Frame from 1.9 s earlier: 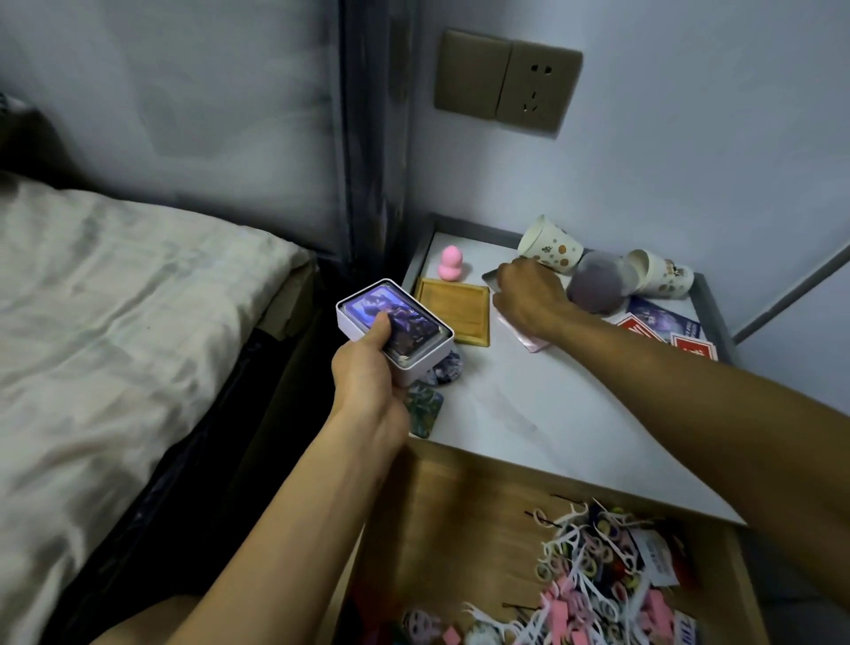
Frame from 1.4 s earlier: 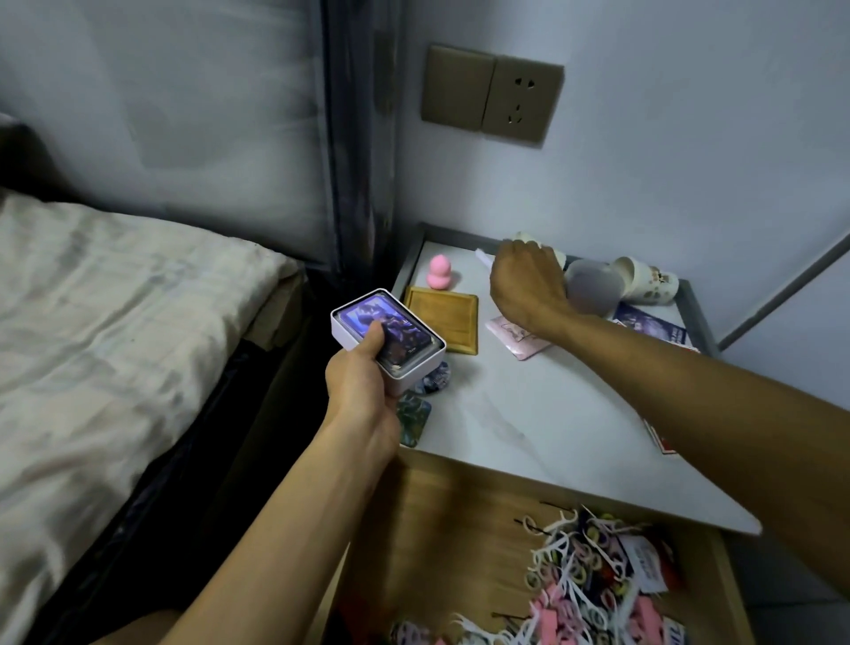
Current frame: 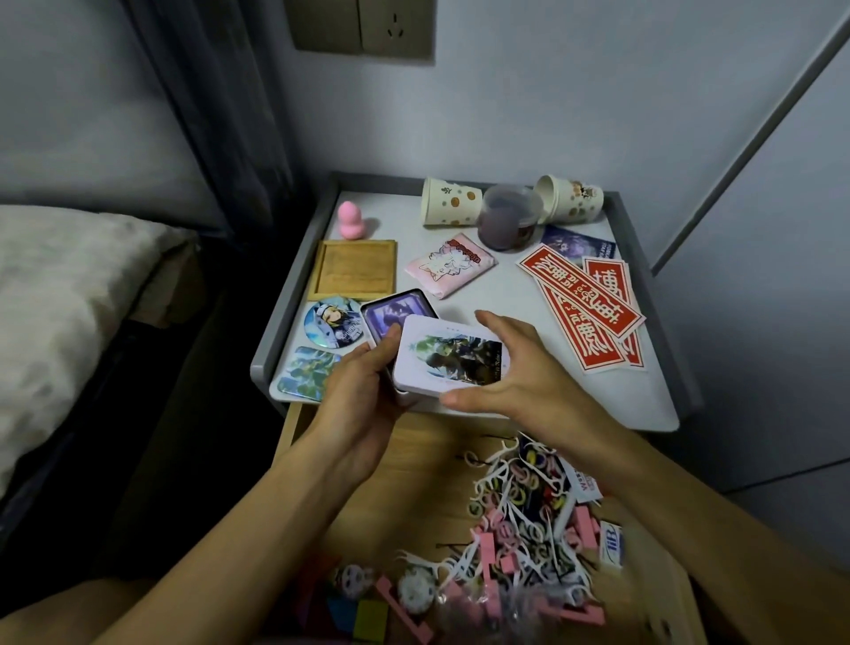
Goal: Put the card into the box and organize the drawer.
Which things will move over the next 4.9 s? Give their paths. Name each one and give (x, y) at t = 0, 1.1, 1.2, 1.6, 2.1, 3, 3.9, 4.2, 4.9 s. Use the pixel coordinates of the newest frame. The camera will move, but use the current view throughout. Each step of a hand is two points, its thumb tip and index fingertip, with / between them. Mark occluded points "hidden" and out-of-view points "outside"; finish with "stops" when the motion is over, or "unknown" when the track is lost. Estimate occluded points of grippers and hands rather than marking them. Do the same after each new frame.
white tin box base with cards: (397, 328) (434, 363) (434, 363) (433, 365) (424, 360) (472, 393) (470, 405) (468, 404) (455, 390)
tin lid with character picture: (452, 359) (455, 352) (455, 353) (455, 352) (439, 346) (478, 380) (476, 393) (474, 393) (455, 380)
left hand: (401, 330)/(422, 333) (406, 334)/(458, 329) (407, 335)/(455, 328) (418, 336)/(463, 333) (417, 333)/(435, 328) (436, 333)/(453, 376) (456, 350)/(468, 352) (452, 353)/(468, 351) (414, 337)/(425, 371)
right hand: (442, 397)/(473, 308) (424, 375)/(480, 343) (422, 375)/(481, 347) (426, 379)/(483, 347) (464, 357)/(448, 360) (496, 348)/(505, 340) (467, 441)/(491, 358) (460, 438)/(496, 363) (479, 360)/(460, 369)

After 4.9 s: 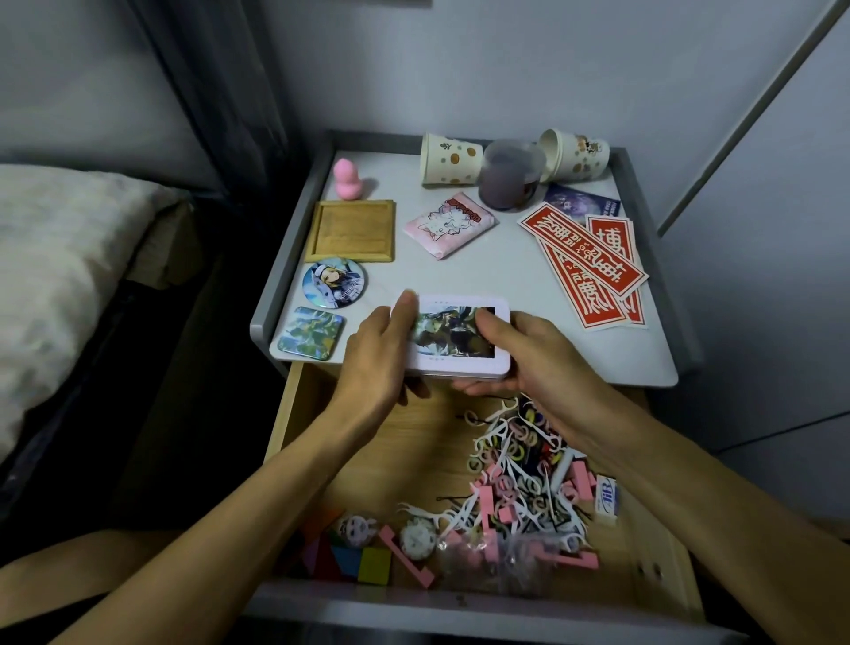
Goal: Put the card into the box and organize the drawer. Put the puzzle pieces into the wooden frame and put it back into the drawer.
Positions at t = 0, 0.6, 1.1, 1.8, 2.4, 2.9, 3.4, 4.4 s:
white tin box base with cards: (454, 346) (396, 405) (359, 428) (352, 416) stops
tin lid with character picture: (454, 335) (398, 392) (359, 420) (352, 407) stops
square wooden puzzle frame: (352, 230) (352, 230) (352, 230) (352, 230) (352, 230) (347, 230) (371, 200) (337, 298)
left hand: (412, 292)/(425, 328) (379, 341)/(380, 377) (278, 407)/(277, 421) (267, 414)/(274, 426) (267, 337)/(273, 346) (356, 334)/(337, 273) (344, 303)/(363, 263) (318, 315)/(319, 305)
right hand: (478, 314)/(459, 325) (433, 395)/(422, 400) (380, 418)/(387, 427) (374, 408)/(385, 409) (386, 368)/(380, 364) (372, 251)/(371, 242) (404, 208)/(408, 221) (370, 556)/(333, 523)

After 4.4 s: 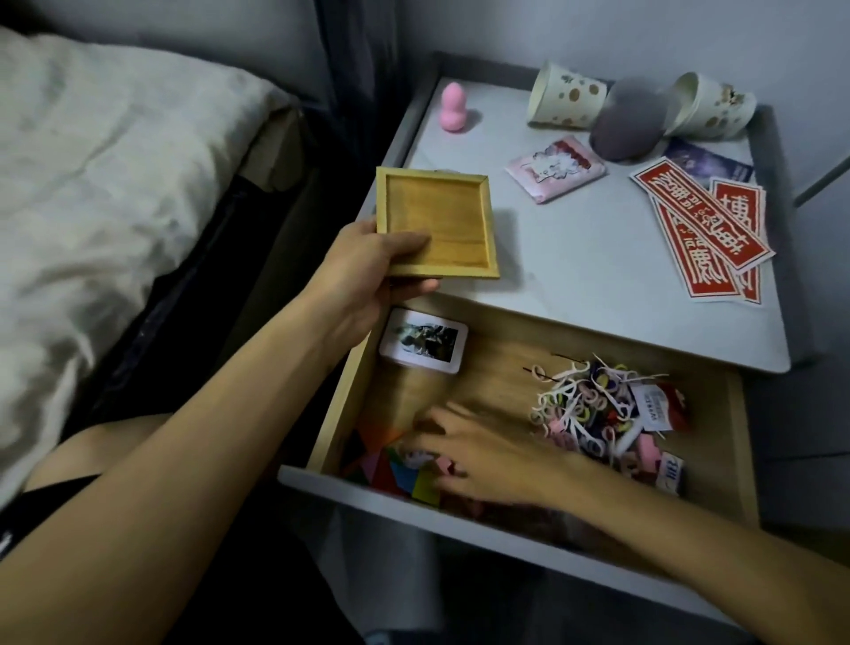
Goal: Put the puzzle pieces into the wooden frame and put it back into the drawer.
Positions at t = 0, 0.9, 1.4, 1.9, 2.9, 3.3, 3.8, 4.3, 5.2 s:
square wooden puzzle frame: (437, 223) (405, 198) (405, 193) (411, 197) (409, 194) (418, 195) (518, 279) (539, 291) (518, 290)
large orange triangle piece: (377, 436) (379, 432) (380, 430) (393, 464) (383, 478) (381, 464) (558, 288) (549, 301) (555, 312)
large green triangle piece: hidden hidden (362, 470) (362, 470) hidden hidden (523, 292) (519, 306) (498, 304)
cartoon face charm: (416, 456) (492, 437) stops
long pink plastic clip: (454, 479) (485, 489) (502, 495) stops
left hand: (425, 233)/(423, 226) (389, 212)/(387, 207) (386, 208)/(385, 207) (394, 213)/(391, 211) (393, 209)/(391, 207) (401, 208)/(401, 204) (490, 259)/(505, 274) (520, 294)/(531, 296) (486, 274)/(493, 270)
right hand: (431, 476)/(399, 440) (371, 457)/(373, 416) (386, 415)/(396, 424) (397, 479)/(375, 434) (389, 447)/(378, 438) (384, 460)/(374, 442) (544, 279)/(544, 269) (541, 285)/(537, 279) (540, 306)/(547, 261)

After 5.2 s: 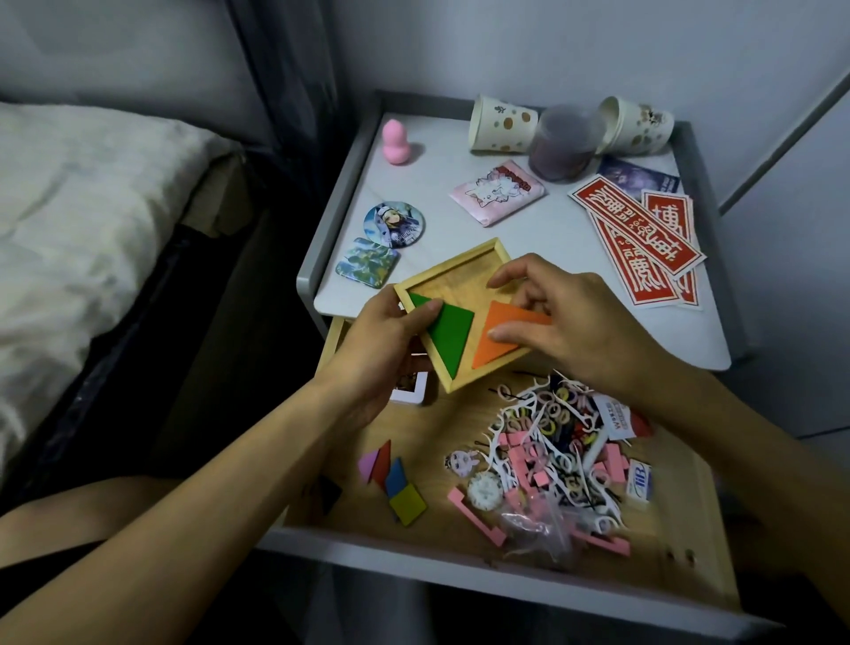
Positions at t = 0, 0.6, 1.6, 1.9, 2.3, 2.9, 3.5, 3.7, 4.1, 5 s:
square wooden puzzle frame: (467, 314) (469, 305) (419, 278) (326, 235) (339, 235) (336, 235) (338, 231) (339, 233) (364, 246) (472, 336)
large orange triangle piece: (502, 334) (488, 332) (438, 308) (356, 254) (366, 253) (364, 253) (366, 251) (366, 254) (389, 266) (471, 369)
large green triangle piece: (448, 330) (444, 324) (381, 283) (290, 250) (299, 247) (297, 246) (299, 243) (300, 245) (324, 250) (434, 320)
yellow square piece: (408, 504) (408, 504) (408, 504) (408, 504) (402, 488) (410, 478) (419, 468) (418, 472) (421, 463) (484, 329)
small pink triangle piece: (368, 464) (368, 464) (368, 464) (368, 464) (368, 464) (368, 462) (415, 464) (430, 464) (436, 443) (515, 280)
left hand: (434, 302)/(442, 296) (431, 294)/(442, 291) (421, 297)/(402, 268) (339, 252)/(327, 232) (347, 250)/(329, 234) (346, 250)/(327, 231) (347, 248)/(328, 233) (349, 252)/(330, 234) (371, 262)/(356, 242) (471, 350)/(459, 318)
right hand: (487, 329)/(490, 285) (508, 294)/(518, 269) (485, 280)/(473, 292) (384, 488)/(385, 459) (394, 505)/(395, 449) (370, 466)/(354, 440) (401, 455)/(399, 441) (425, 484)/(411, 450) (423, 459)/(423, 451) (520, 280)/(499, 266)

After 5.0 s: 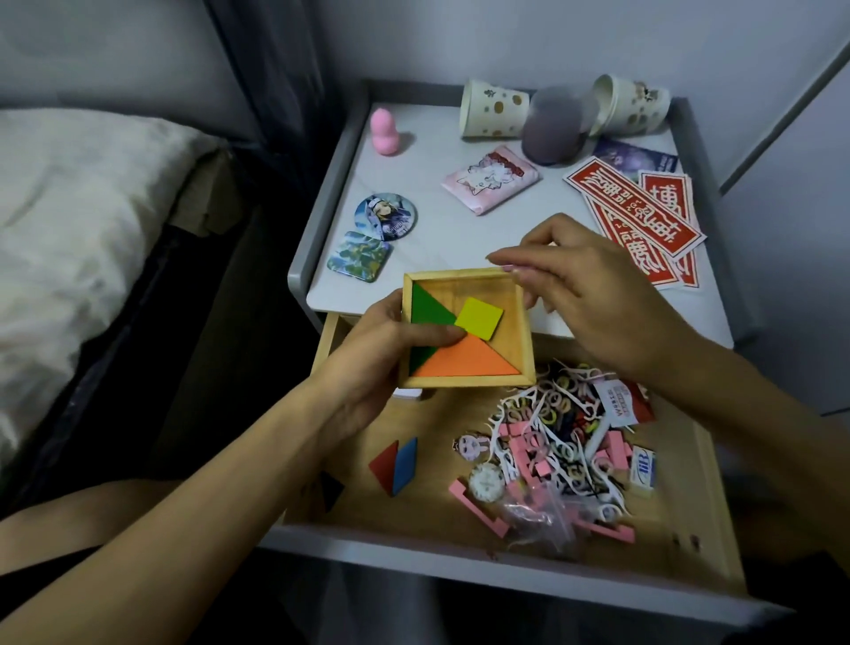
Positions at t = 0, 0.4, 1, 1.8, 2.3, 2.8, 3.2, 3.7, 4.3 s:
square wooden puzzle frame: (466, 327) (458, 340) (459, 340) (445, 327) (339, 248) (332, 239) (322, 236) stops
large orange triangle piece: (466, 360) (453, 371) (451, 373) (440, 358) (355, 275) (350, 265) (339, 260) (333, 256) (332, 256)
large green triangle piece: (426, 313) (421, 315) (423, 314) (405, 302) (292, 243) (281, 235) (269, 234) (259, 237) (261, 235)
yellow square piece: (478, 319) (470, 330) (473, 333) (467, 328) (363, 237) (353, 228) (341, 222) (331, 220) (333, 221)
small pink triangle piece: (509, 269) (496, 365) (498, 374) (485, 358) (392, 251) (386, 239) (373, 231) (364, 227) (366, 228)
left hand: (465, 341)/(453, 309) (466, 339)/(446, 309) (463, 339)/(441, 301) (451, 324)/(426, 294) (343, 243)/(314, 230) (334, 232)/(305, 221) (322, 230)/(300, 222) (315, 228)/(296, 226) (314, 226)/(290, 222)
right hand: (513, 268)/(491, 254) (481, 358)/(485, 350) (481, 327)/(472, 309) (470, 330)/(453, 300) (402, 476)/(382, 452) (414, 487)/(393, 444) (396, 485)/(369, 460) (343, 459)/(338, 467) (342, 464)/(337, 464)

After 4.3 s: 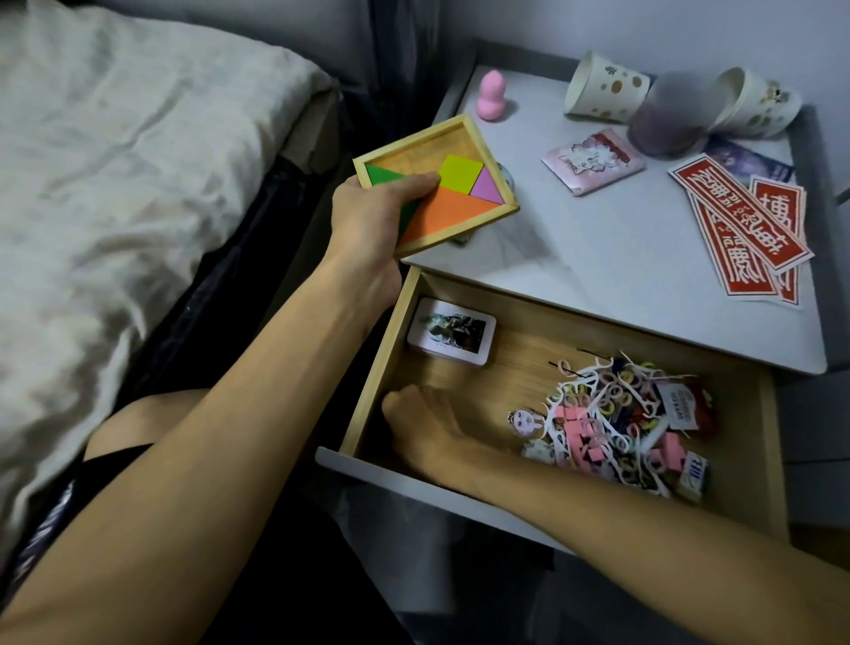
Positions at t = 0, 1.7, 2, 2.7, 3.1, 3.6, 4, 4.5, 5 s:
square wooden puzzle frame: (436, 185) (441, 192) (446, 196) (546, 302) (554, 303) (551, 312) (544, 312) (551, 319) (554, 316)
large orange triangle piece: (446, 210) (451, 218) (456, 225) (533, 336) (544, 336) (538, 343) (534, 342) (540, 347) (543, 346)
large green triangle piece: (384, 178) (391, 182) (397, 184) (517, 274) (522, 277) (519, 282) (513, 282) (520, 284) (519, 287)
yellow square piece: (460, 174) (465, 182) (472, 188) (567, 313) (571, 307) (566, 321) (570, 319) (576, 327) (579, 324)
small pink triangle piece: (486, 188) (491, 197) (496, 204) (579, 346) (591, 342) (586, 357) (581, 349) (586, 357) (589, 356)
blue parallelogram piece: hidden hidden hidden (618, 300) (615, 305) (607, 326) (602, 277) (584, 279) (568, 276)
small dark purple triangle piece: hidden hidden hidden (586, 272) (576, 277) (558, 295) (558, 298) (564, 304) (566, 302)
left hand: (441, 177)/(409, 170) (447, 183)/(415, 175) (452, 190)/(420, 177) (545, 302)/(529, 264) (554, 302)/(544, 272) (549, 311)/(544, 279) (554, 292)/(545, 281) (555, 297)/(551, 281) (556, 300)/(552, 287)

